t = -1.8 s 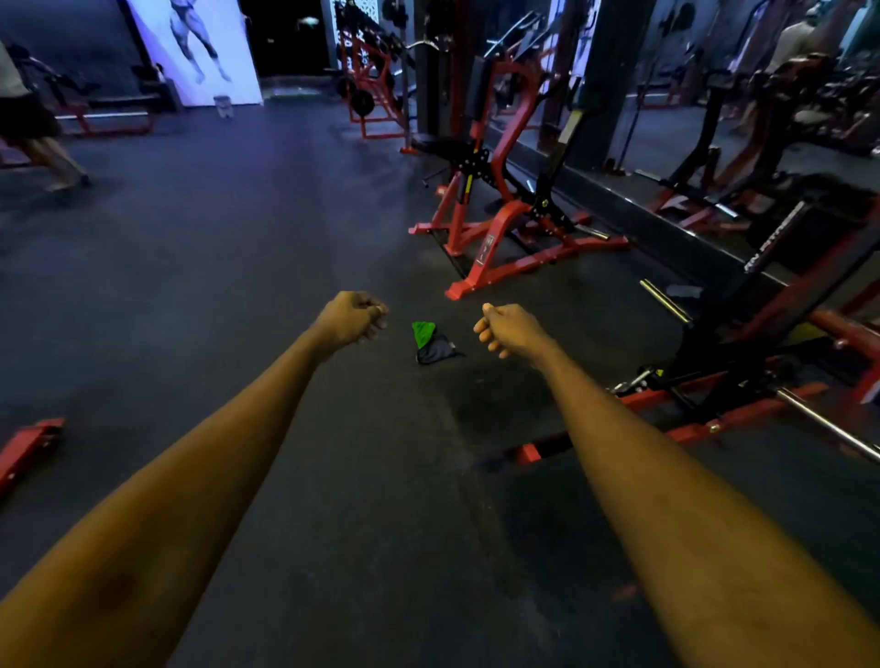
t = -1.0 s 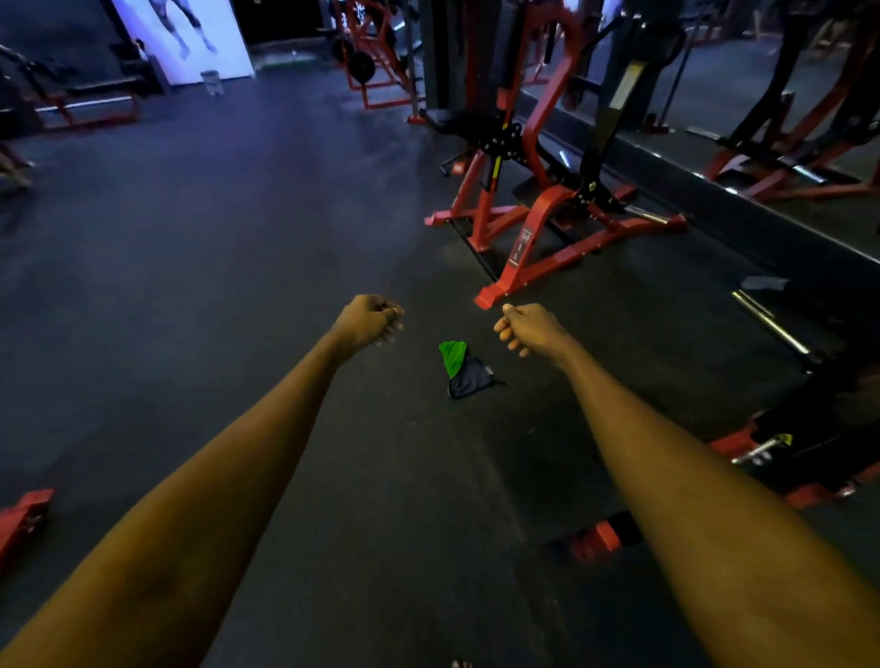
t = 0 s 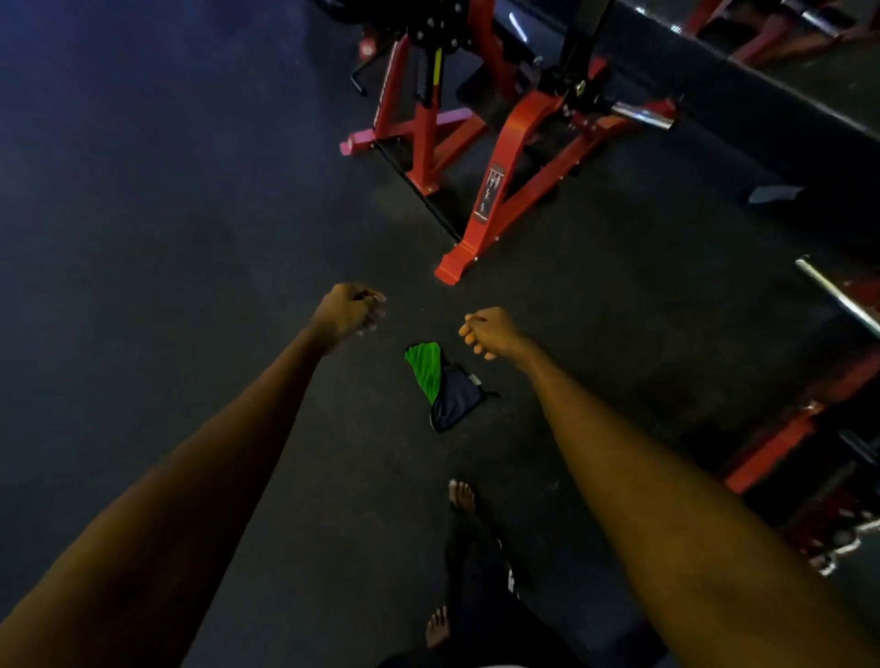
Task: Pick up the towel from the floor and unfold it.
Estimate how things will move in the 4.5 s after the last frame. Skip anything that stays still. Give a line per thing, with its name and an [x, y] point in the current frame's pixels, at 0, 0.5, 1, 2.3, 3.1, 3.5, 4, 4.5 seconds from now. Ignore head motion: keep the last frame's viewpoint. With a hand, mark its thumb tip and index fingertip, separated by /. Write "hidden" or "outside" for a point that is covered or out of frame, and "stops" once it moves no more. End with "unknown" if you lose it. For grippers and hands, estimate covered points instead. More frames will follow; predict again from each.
green and navy towel: [443, 384] [443, 384] [434, 381] [424, 262] outside outside outside outside
left hand: [367, 302]/[378, 308] [379, 299]/[388, 301] [402, 364]/[406, 367] [376, 246]/[383, 247] unknown
right hand: [467, 320]/[463, 338] [446, 339]/[444, 349] [434, 382]/[435, 388] [416, 205]/[420, 209] outside outside outside outside

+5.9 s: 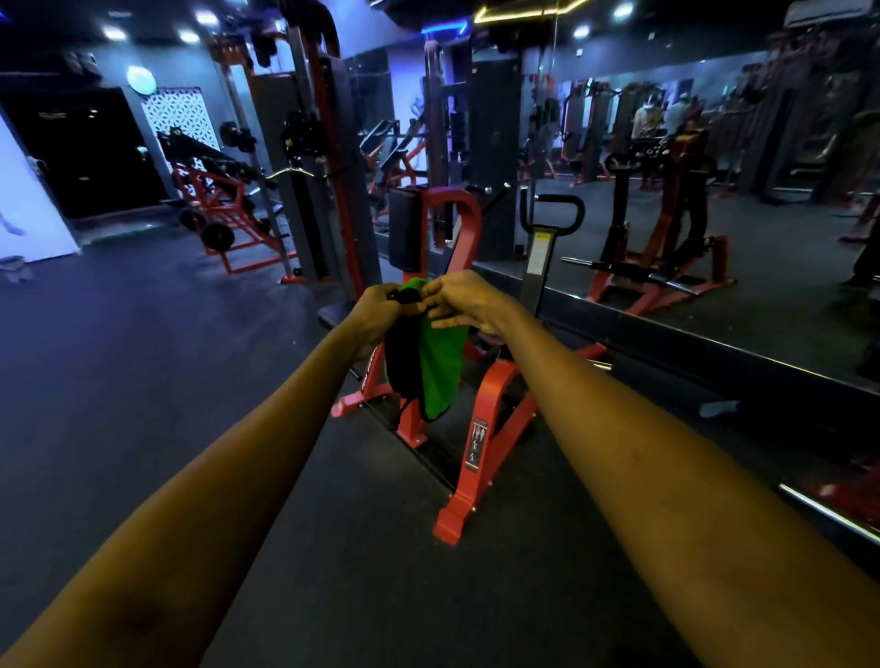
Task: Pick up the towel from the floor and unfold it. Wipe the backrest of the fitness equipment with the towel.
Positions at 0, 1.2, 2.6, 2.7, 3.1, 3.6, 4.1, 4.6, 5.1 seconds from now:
green and navy towel: [430, 355] [461, 326] [406, 247] [405, 241] [406, 224] [403, 201] [402, 208] [401, 215] [400, 216]
left hand: [420, 308]/[418, 304] [334, 303]/[340, 300] [345, 223]/[352, 221] [349, 220]/[355, 219] [361, 207]/[367, 207] [384, 199]/[392, 188] [393, 198]/[401, 190] stops
right hand: [437, 304]/[423, 298] [449, 283]/[467, 281] [399, 222]/[414, 223] [399, 219]/[414, 221] [406, 203]/[420, 201] [396, 209]/[408, 193] [397, 212]/[407, 196] [401, 206]/[417, 200] [400, 212]/[412, 203]

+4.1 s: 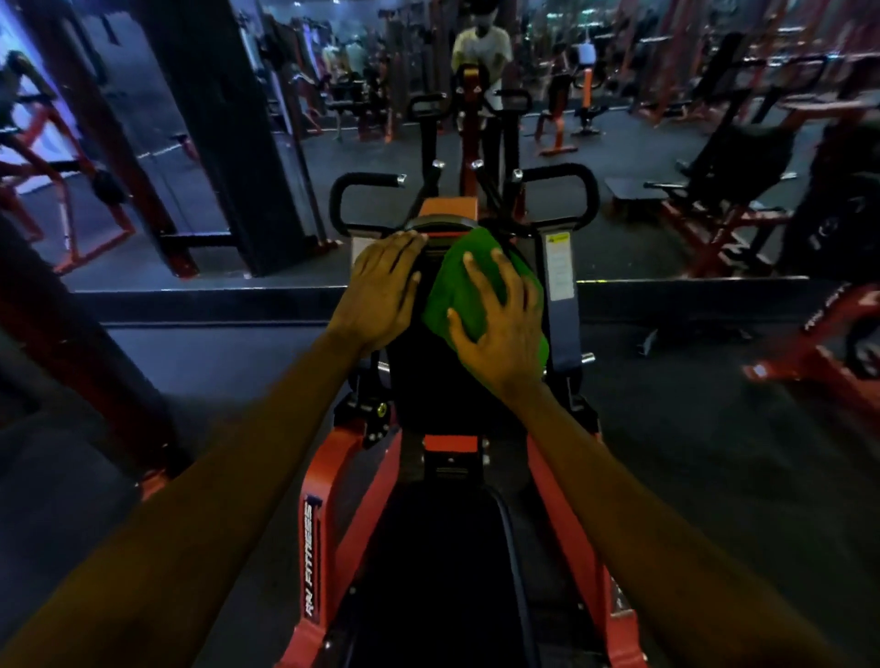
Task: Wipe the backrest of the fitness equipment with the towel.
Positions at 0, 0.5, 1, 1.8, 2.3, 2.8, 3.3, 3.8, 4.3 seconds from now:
green and navy towel: [474, 296] [477, 318] [476, 321] [485, 294] [485, 286] [491, 332] [495, 364] [492, 343] [490, 324]
left hand: [415, 275]/[418, 241] [417, 273]/[419, 231] [423, 274]/[422, 233] [442, 281]/[426, 237] [446, 285]/[425, 239] [447, 289]/[425, 238] [442, 286]/[425, 238] stops
right hand: [454, 312]/[476, 258] [469, 294]/[513, 262] [468, 309]/[494, 272] [470, 282]/[503, 247] [479, 262]/[506, 232] [489, 311]/[507, 282] [487, 352]/[510, 318] [481, 337]/[513, 303] [473, 331]/[513, 290]

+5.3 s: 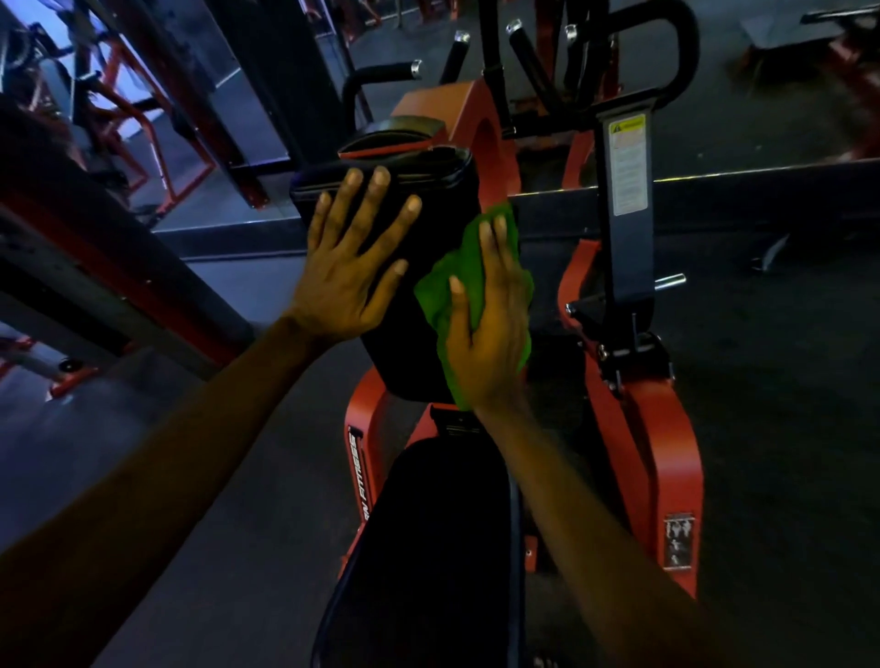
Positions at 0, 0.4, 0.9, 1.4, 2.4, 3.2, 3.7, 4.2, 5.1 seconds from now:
green and navy towel: [472, 296] [486, 363] [483, 352] [470, 327] [445, 355] [392, 205] [369, 204] [348, 209] [365, 258]
left hand: [400, 255]/[405, 193] [401, 255]/[406, 194] [402, 255]/[408, 196] [394, 251]/[400, 192] [366, 247]/[355, 178] [339, 282]/[307, 223] [345, 299]/[327, 246] [374, 345]/[356, 294] [382, 379]/[373, 333]
right hand: [459, 277]/[490, 231] [474, 366]/[510, 326] [471, 355]/[510, 318] [448, 332]/[496, 290] [426, 372]/[436, 329] [333, 188]/[332, 130] [304, 202]/[299, 150] [291, 229]/[276, 185] [342, 281]/[324, 263]

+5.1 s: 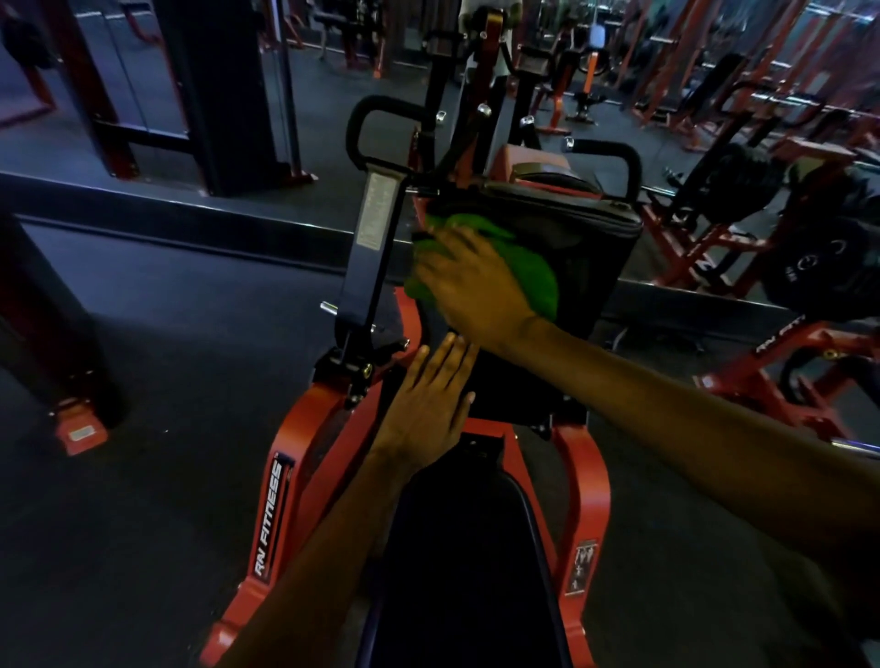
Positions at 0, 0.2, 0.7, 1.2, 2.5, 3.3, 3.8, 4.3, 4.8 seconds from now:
green and navy towel: [488, 273] [492, 275] [531, 236] [539, 370] [473, 406] [485, 411] [561, 394] [583, 317] [598, 298]
left hand: [467, 390]/[465, 343] [460, 402]/[461, 354] [456, 399]/[462, 351] [469, 266]/[481, 217] [495, 298]/[506, 240] [504, 312]/[505, 242] [513, 314]/[505, 238] [507, 307]/[513, 234] [519, 302]/[530, 232]
right hand: [455, 288]/[437, 268] [453, 300]/[437, 277] [469, 263]/[455, 218] [505, 385]/[485, 343] [453, 434]/[424, 419] [472, 438]/[434, 421] [525, 407]/[515, 372] [541, 327]/[570, 281] [575, 287]/[620, 247]

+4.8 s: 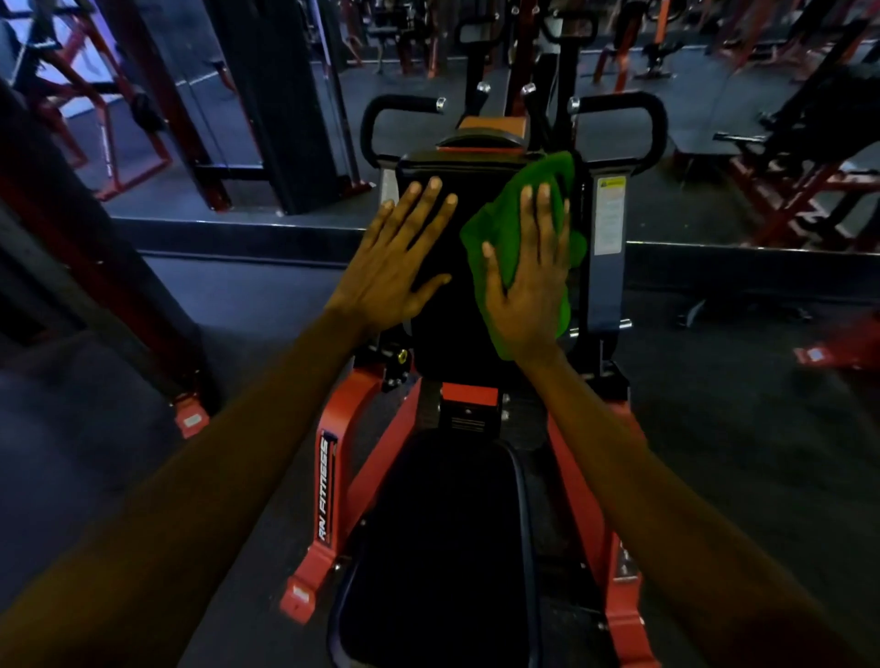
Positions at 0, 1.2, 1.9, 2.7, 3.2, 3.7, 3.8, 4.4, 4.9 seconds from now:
green and navy towel: [521, 251] [515, 366] [518, 377] [501, 395] [439, 412] [482, 328] [490, 290] [500, 224] [479, 209]
left hand: [448, 264]/[441, 194] [482, 289]/[510, 248] [478, 293]/[508, 252] [476, 285]/[500, 241] [459, 274]/[480, 228] [429, 258]/[429, 195] [423, 259]/[417, 193] [416, 263]/[403, 191] [422, 309]/[411, 256]
right hand: [495, 242]/[537, 197] [513, 362]/[541, 337] [516, 377]/[541, 350] [495, 394]/[518, 372] [411, 414]/[419, 373] [472, 309]/[490, 272] [474, 271]/[497, 234] [476, 215]/[480, 161] [428, 169]/[447, 139]

